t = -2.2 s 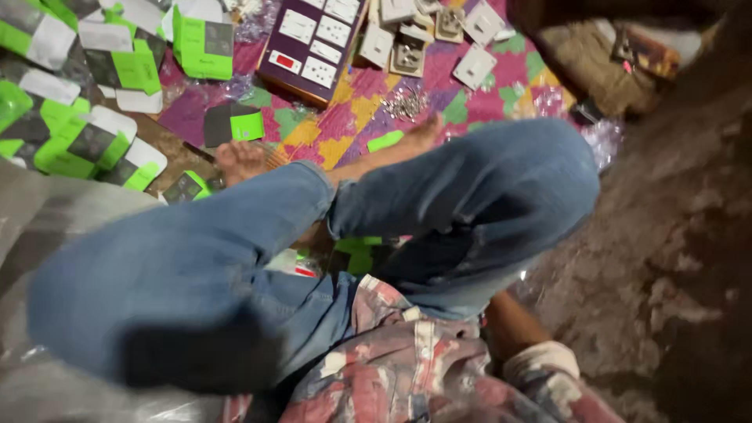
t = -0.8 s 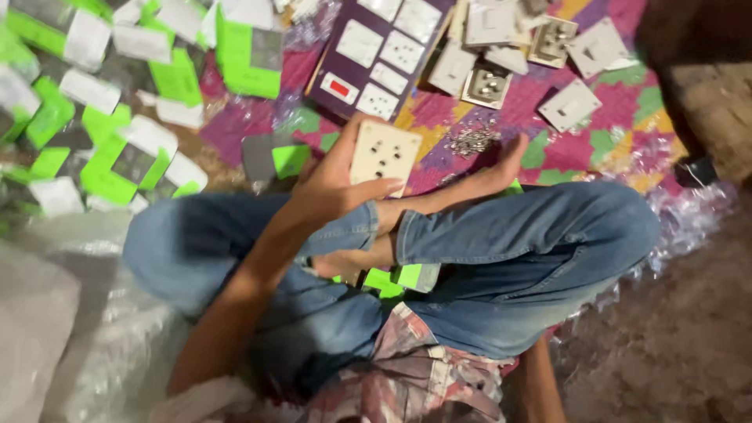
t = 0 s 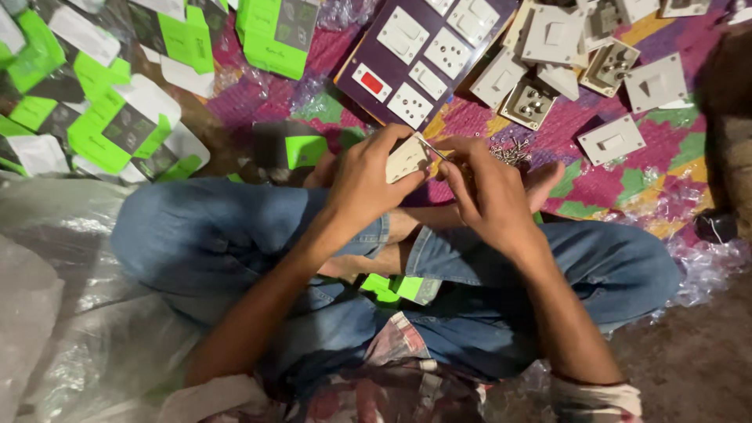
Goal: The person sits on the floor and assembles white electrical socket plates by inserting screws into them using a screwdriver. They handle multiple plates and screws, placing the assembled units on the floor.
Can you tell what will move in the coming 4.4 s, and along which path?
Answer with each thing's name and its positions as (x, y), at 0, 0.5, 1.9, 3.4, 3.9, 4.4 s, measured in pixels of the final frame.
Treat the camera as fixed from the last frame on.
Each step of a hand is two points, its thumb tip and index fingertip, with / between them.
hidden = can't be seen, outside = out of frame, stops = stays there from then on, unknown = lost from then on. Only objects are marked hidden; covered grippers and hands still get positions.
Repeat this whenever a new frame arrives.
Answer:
white socket plate: (407, 159) (405, 160) (407, 158) (354, 119) (425, 170) (430, 175)
yellow-handled screwdriver: (439, 155) (435, 167) (432, 174) (409, 173) (466, 169) (473, 153)
left hand: (423, 171)/(410, 136) (416, 170)/(405, 139) (393, 162)/(390, 147) (384, 126)/(367, 110) (353, 138)/(427, 137) (419, 195)/(436, 145)
right hand: (441, 164)/(444, 135) (442, 176)/(453, 161) (437, 165)/(445, 180) (429, 185)/(439, 180) (445, 174)/(451, 150) (474, 164)/(465, 168)

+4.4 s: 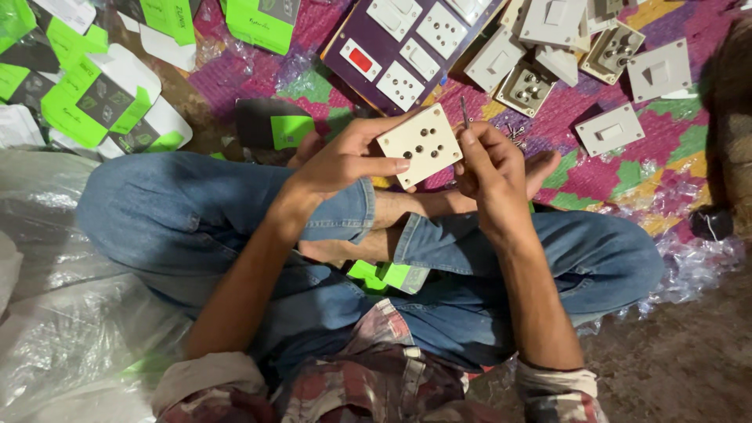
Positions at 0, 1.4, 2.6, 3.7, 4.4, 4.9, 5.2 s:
white socket plate: (419, 146) (388, 92) (426, 116) outside outside hidden hidden
yellow-handled screwdriver: (466, 123) (474, 112) (441, 128) (374, 123) (377, 158) (427, 172) (441, 160)
left hand: (407, 166)/(427, 114) (401, 85)/(402, 57) (429, 134)/(412, 118) (305, 54)/outside (366, 132)/(380, 133) (435, 141)/(435, 148) (447, 131)/(449, 138)
right hand: (467, 135)/(457, 139) (471, 132)/(481, 88) (440, 135)/(440, 141) (388, 141)/(389, 129) (569, 257)/(585, 242) (595, 209)/(649, 180) (606, 233)/(658, 205)

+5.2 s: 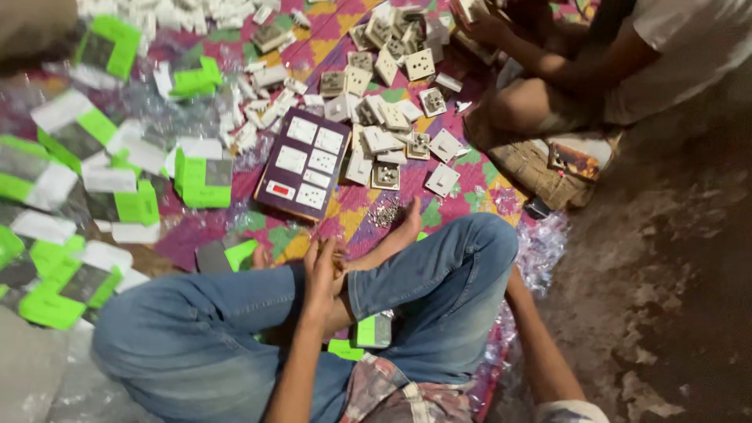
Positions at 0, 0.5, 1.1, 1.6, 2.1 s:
yellow-handled screwdriver: (338, 261) hidden hidden (337, 231) (345, 233)
black smartphone with orange case: hidden hidden (266, 315) (219, 348) (181, 377)
left hand: (334, 240)/(337, 245) (362, 224)/(363, 225) (373, 225)/(378, 227) (349, 230)/(353, 225) (353, 229)/(359, 236)
right hand: (476, 272)/(490, 241) (502, 256)/(512, 220) (322, 313)/(262, 282) (186, 309)/(157, 294) (195, 392)/(175, 316)

